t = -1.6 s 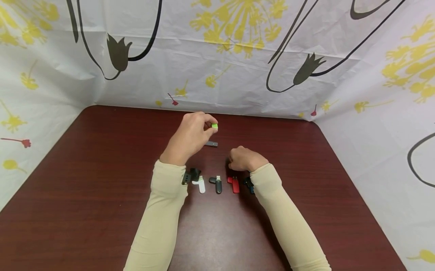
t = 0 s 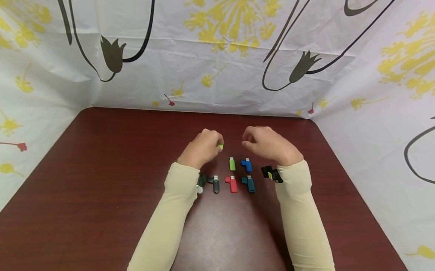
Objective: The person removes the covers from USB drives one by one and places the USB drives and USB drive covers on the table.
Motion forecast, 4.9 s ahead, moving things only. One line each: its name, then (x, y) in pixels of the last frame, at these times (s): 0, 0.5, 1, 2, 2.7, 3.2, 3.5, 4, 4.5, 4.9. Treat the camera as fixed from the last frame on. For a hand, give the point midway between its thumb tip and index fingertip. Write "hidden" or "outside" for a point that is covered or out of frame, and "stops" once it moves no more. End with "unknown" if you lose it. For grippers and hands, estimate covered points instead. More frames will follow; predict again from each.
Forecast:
lime green USB cap: (220, 147) (225, 159) stops
left hand: (226, 148) (228, 162) (230, 163) (234, 154) (206, 124) unknown
right hand: (248, 143) (251, 142) (248, 144) (249, 143) (249, 139) (245, 134) (239, 131) (220, 126) (204, 135) (202, 145)

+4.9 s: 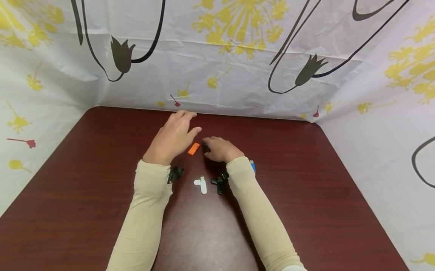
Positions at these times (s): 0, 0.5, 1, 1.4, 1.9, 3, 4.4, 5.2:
gray USB drive: (209, 146) (208, 150) (212, 146) (215, 137) (217, 134) (224, 126) (227, 127) (242, 123)
gray USB cap: hidden hidden hidden hidden (214, 138) (213, 126) (217, 127) (201, 121)
left hand: (202, 122) (203, 123) (203, 123) (204, 123) (208, 132) (219, 128) (222, 129) (208, 123)
right hand: (207, 146) (212, 151) (214, 145) (218, 139) (221, 135) (226, 128) (227, 129) (245, 125)

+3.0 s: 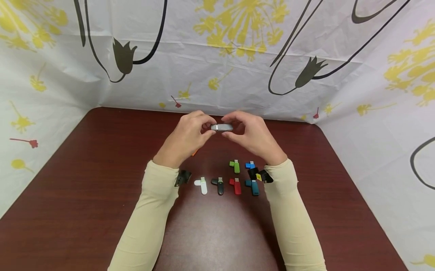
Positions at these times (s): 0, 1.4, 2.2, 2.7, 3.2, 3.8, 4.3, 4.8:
gray USB drive: (225, 127) (227, 128) (243, 124) (232, 136) (223, 149) hidden hidden hidden
gray USB cap: (214, 127) (217, 128) (202, 121) (205, 123) (209, 124) stops
left hand: (219, 129) (223, 130) (209, 124) (212, 125) (216, 128) stops
right hand: (226, 128) (228, 130) (245, 126) (237, 142) (227, 153) (221, 166) (221, 167) (223, 165)

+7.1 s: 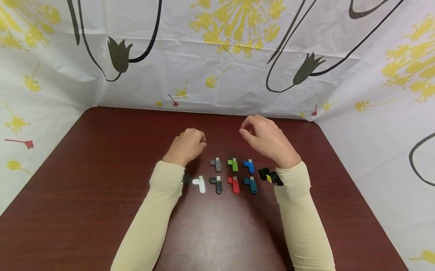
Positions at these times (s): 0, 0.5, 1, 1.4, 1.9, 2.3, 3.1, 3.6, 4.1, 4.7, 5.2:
orange USB drive: (193, 148) (193, 148) (193, 146) (195, 148) (207, 133) (217, 123) (221, 130) (222, 130) (249, 116) (221, 131) (206, 151)
orange USB cap: (189, 153) (189, 153) (192, 146) (195, 141) (198, 135) (207, 124) (209, 130) (210, 130) (177, 113) (197, 120) (198, 120)
left hand: (209, 144) (192, 137) (195, 150) (194, 150) (204, 137) (214, 126) (217, 132) (218, 133) (185, 115) (205, 123) (205, 122)
right hand: (246, 132) (244, 133) (245, 132) (245, 133) (243, 127) (227, 126) (222, 133) (224, 133) (253, 118) (226, 134) (210, 152)

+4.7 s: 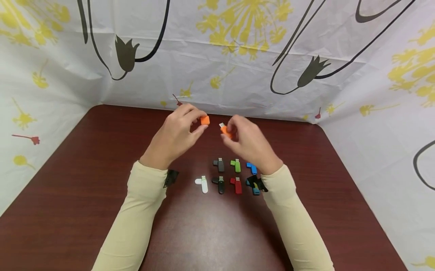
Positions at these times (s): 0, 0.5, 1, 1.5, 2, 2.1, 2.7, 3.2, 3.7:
orange USB drive: (226, 131) (210, 151) hidden hidden hidden hidden (204, 167) stops
orange USB cap: (205, 120) (205, 120) (206, 121) (208, 122) (209, 123) (209, 123) (203, 128) (199, 140) (199, 160)
left hand: (210, 123) (210, 122) (211, 124) (213, 125) (213, 125) (213, 126) (209, 129) (204, 142) (202, 162)
right hand: (231, 134) (214, 152) (205, 165) (204, 169) (203, 168) (203, 168) (218, 148) (243, 132) (255, 126)

